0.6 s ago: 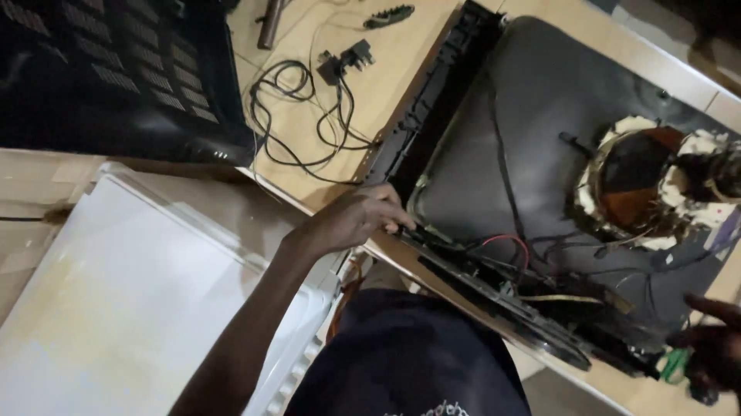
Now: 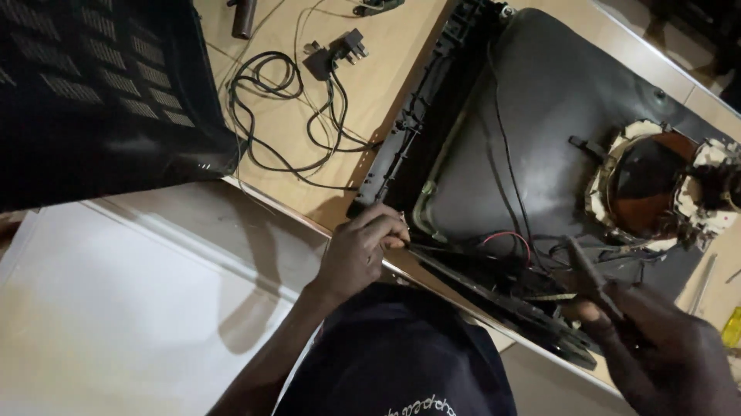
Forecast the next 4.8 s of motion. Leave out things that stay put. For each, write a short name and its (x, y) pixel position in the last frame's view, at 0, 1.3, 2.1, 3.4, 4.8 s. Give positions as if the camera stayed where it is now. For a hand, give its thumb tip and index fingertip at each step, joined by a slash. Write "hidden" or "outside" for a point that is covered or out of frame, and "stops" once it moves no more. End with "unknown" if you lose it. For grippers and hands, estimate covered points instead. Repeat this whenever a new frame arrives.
needle-nose pliers: (602, 291) (539, 278) hidden hidden (628, 263)
thin grey metal wire: (446, 252) (449, 255) hidden hidden (464, 263)
left hand: (377, 243)/(405, 240) (401, 247)/(403, 243) (406, 248)/(405, 241) (406, 242)/(403, 223) (404, 230)/(424, 226)
right hand: (584, 313)/(575, 287) (551, 300)/(555, 278) (497, 256)/(506, 260) (444, 244)/(466, 270) (655, 321)/(607, 283)

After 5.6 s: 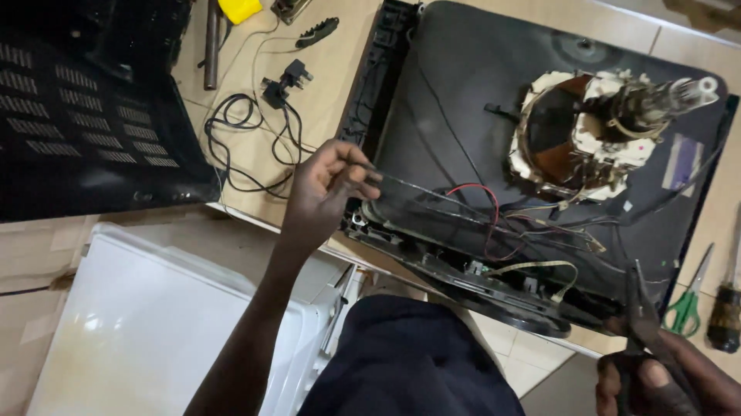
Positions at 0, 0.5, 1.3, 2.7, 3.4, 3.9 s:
needle-nose pliers: (643, 327) (582, 344) (503, 366) (443, 319) (497, 302) (524, 301)
thin grey metal wire: (428, 193) (395, 204) (384, 207) (384, 207) (384, 207) hidden
small dark wire clip: hidden hidden hidden (353, 237) (321, 222) (311, 163)
left hand: (364, 169)/(366, 167) (361, 189)/(362, 182) (354, 222)/(370, 224) (342, 239)/(342, 245) (320, 218)/(320, 219) (306, 168)/(301, 166)

